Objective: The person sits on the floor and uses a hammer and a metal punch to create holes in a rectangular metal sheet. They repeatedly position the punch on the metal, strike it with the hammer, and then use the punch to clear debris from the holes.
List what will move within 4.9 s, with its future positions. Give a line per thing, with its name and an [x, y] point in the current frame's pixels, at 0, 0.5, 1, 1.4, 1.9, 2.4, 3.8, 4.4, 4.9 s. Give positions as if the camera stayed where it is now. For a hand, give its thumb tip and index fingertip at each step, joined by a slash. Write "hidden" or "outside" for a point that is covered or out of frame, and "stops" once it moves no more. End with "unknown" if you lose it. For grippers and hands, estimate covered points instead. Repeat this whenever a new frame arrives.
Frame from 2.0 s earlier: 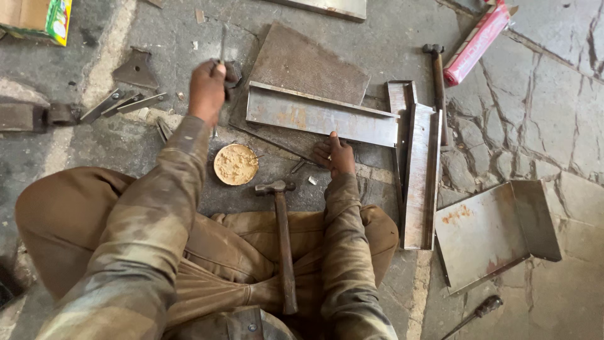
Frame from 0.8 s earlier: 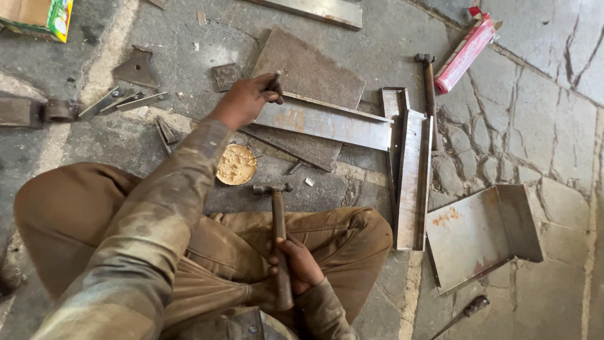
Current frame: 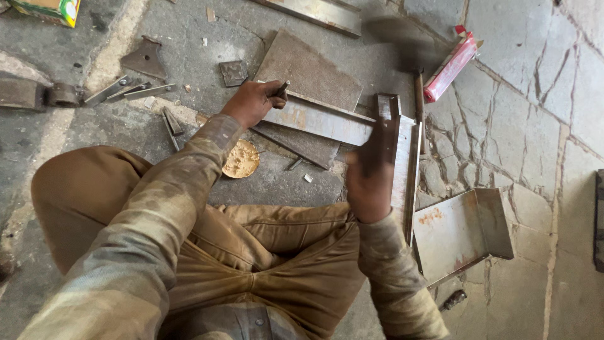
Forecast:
ball-peen hammer with wooden handle: [392, 109] [329, 139] [323, 157] [291, 230] [268, 242] [268, 242] [268, 242] [465, 120] [321, 142]
thin steel punch: [278, 92] [271, 97] [234, 47] [247, 87] [196, 58] [174, 42] [262, 88] [280, 94] [272, 99]
long rectangular metal channel sheet: [321, 120] [321, 120] [321, 120] [318, 113] [277, 108] stops
left hand: [284, 100]/[286, 96] [280, 102]/[279, 101] [244, 52]/[244, 53] [251, 100]/[246, 99] [204, 64]/[199, 65] [187, 46]/[188, 44] [271, 90]/[268, 81] [285, 103]/[286, 93] [274, 101]/[280, 88]
right hand: [350, 151]/[382, 122] [324, 172]/[339, 131] [317, 180]/[332, 153] [294, 232]/[294, 213] [335, 157]/[334, 155] [333, 157]/[337, 153] [320, 203]/[320, 203] [336, 164]/[358, 120] [319, 171]/[334, 129]

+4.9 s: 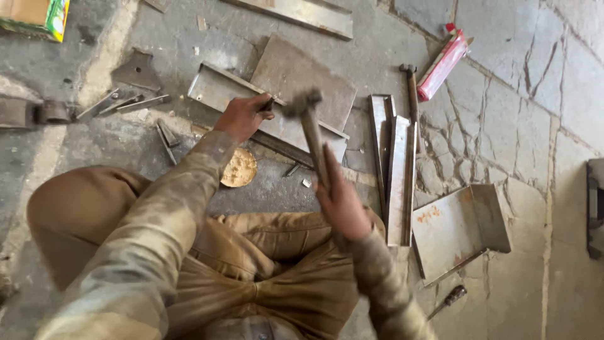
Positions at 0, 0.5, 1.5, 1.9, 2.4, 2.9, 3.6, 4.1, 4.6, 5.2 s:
ball-peen hammer with wooden handle: [316, 151] [281, 246] [281, 246] [281, 246] [281, 246] [298, 228] [314, 134] [278, 239] stops
thin steel punch: [266, 105] [250, 75] [201, 89] [201, 88] [226, 85] [274, 95] [274, 105] [261, 90] [233, 57] [232, 127]
long rectangular metal channel sheet: [269, 117] [266, 91] [206, 81] [207, 79] [211, 84] [212, 86] [212, 86] [209, 82] [212, 73] [218, 68]
left hand: [268, 107]/[275, 94] [255, 76]/[252, 67] [195, 77]/[191, 75] [195, 77]/[189, 75] [228, 77]/[224, 65] [277, 105]/[278, 94] [276, 111]/[276, 107] [270, 103]/[268, 97] [251, 74]/[253, 74] [254, 130]/[248, 125]
right hand: [315, 179]/[329, 136] [336, 153]/[335, 146] [289, 129]/[296, 122] [286, 130]/[297, 122] [289, 134]/[304, 126] [288, 231]/[300, 202] [317, 169]/[328, 127] [298, 203]/[298, 201] [305, 108]/[306, 105] [310, 89]/[310, 87]

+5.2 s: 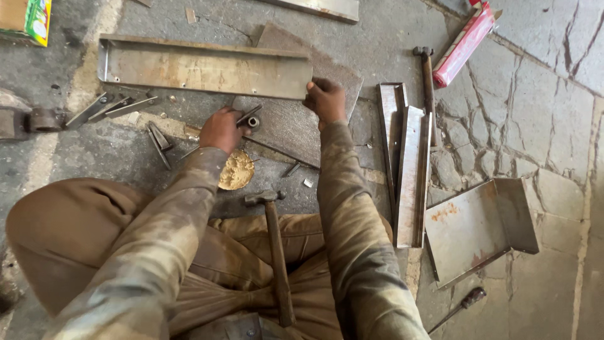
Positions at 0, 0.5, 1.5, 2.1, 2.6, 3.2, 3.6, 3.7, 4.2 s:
ball-peen hammer with wooden handle: [277, 247] [277, 247] [277, 247] [292, 229] [323, 140] [295, 224] [278, 239] stops
thin steel punch: [226, 129] [195, 86] [201, 92] [273, 86] [278, 102] [275, 100] [147, 97] [155, 96] [277, 102]
long rectangular metal channel sheet: [206, 68] [177, 82] [175, 82] [177, 85] [177, 85] [177, 85] [190, 85] [196, 91] [434, 139]
left hand: [250, 133]/[244, 127] [189, 75]/[189, 74] [196, 82]/[188, 77] [280, 98]/[278, 91] [282, 107]/[286, 97] [277, 101]/[279, 94] [164, 72]/[159, 70] [172, 80]/[169, 82] [284, 108]/[282, 111]
right hand: [310, 85]/[311, 82] [276, 136]/[276, 133] [276, 132]/[277, 131] [283, 233]/[287, 210] [330, 175]/[350, 137] [294, 221]/[300, 197] [283, 126]/[283, 124] [279, 120]/[278, 117] [412, 209]/[413, 204]

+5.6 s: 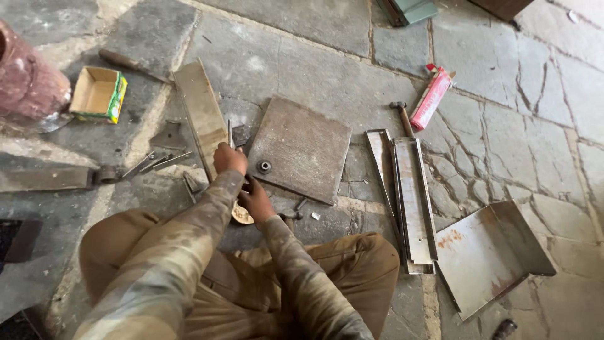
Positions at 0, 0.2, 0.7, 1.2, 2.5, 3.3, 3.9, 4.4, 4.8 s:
ball-peen hammer with wooden handle: [288, 279] [288, 279] [288, 279] [288, 279] [293, 259] [321, 144] [297, 268] [292, 281] [292, 281]
thin steel punch: [229, 138] [237, 137] [201, 140] [218, 142] [252, 146] [260, 153] [259, 152] [211, 124] [214, 135]
long rectangular metal channel sheet: [208, 123] [204, 119] [225, 116] [226, 122] [218, 118] [218, 118] [218, 118] [220, 114] [253, 150]
left hand: [240, 147]/[231, 150] [242, 142]/[237, 147] [203, 129]/[203, 125] [220, 137]/[215, 135] [257, 148]/[258, 144] [263, 161]/[265, 157] [263, 156]/[261, 154] [219, 120]/[215, 119] [220, 133]/[211, 128]
right hand: [237, 190]/[240, 176] [234, 180]/[233, 175] [271, 166]/[270, 167] [268, 172]/[271, 171] [288, 262]/[290, 245] [324, 188]/[340, 149] [295, 265]/[294, 257] [270, 169]/[288, 163] [313, 191]/[316, 184]

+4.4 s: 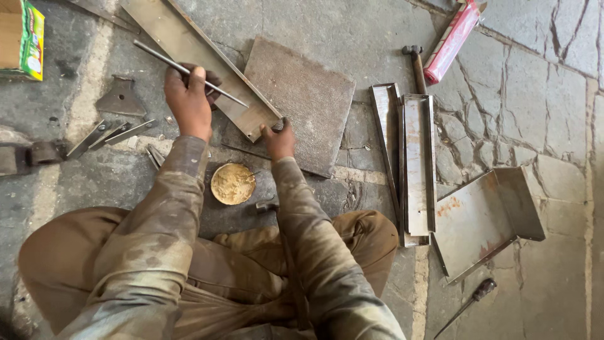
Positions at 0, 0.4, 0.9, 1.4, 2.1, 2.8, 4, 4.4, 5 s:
ball-peen hammer with wooden handle: [290, 260] [290, 260] [290, 260] [290, 260] [290, 260] [433, 151] [281, 268] stops
thin steel punch: [191, 74] [195, 87] [197, 96] [203, 100] [249, 111] [266, 114] [303, 139] [275, 93] [191, 103]
long rectangular metal channel sheet: [201, 59] [246, 107] [243, 114] [240, 111] [240, 112] [245, 115] [284, 126] stops
left hand: [200, 68]/[194, 67] [203, 84]/[192, 76] [201, 91]/[197, 90] [208, 96]/[205, 94] [256, 116]/[254, 110] [272, 123]/[267, 115] [307, 142]/[301, 135] [268, 97]/[270, 95] [205, 116]/[201, 112]
right hand: [266, 126]/[286, 118] [314, 154]/[317, 145] [314, 162]/[316, 151] [314, 159]/[324, 148] [318, 172]/[328, 162] [367, 206]/[384, 163] [318, 153]/[308, 151] [317, 152]/[308, 150] [309, 152]/[308, 155]

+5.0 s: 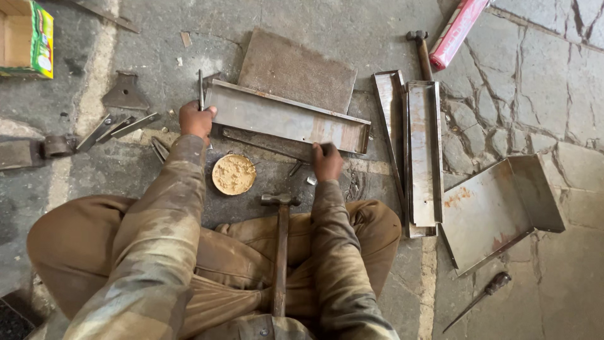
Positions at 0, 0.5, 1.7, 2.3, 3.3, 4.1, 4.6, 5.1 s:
ball-peen hammer with wooden handle: [281, 247] [281, 247] [281, 250] [312, 164] [297, 208] [286, 242] [288, 242] [291, 239]
thin steel punch: [201, 94] [177, 83] [205, 101] [267, 105] [269, 109] [221, 110] [222, 113] [229, 94]
long rectangular metal channel sheet: [286, 117] [286, 118] [288, 118] [287, 118] [287, 118] [298, 122] [301, 123] [303, 125]
left hand: [214, 107]/[211, 104] [185, 88]/[185, 86] [206, 97]/[196, 88] [270, 113]/[272, 105] [264, 111]/[271, 110] [227, 126]/[216, 124] [228, 126]/[215, 126] [232, 90]/[226, 77]
right hand: [316, 142]/[315, 145] [307, 145]/[310, 139] [280, 251]/[294, 220] [326, 191]/[348, 143] [301, 222]/[308, 186] [292, 236]/[291, 215] stops

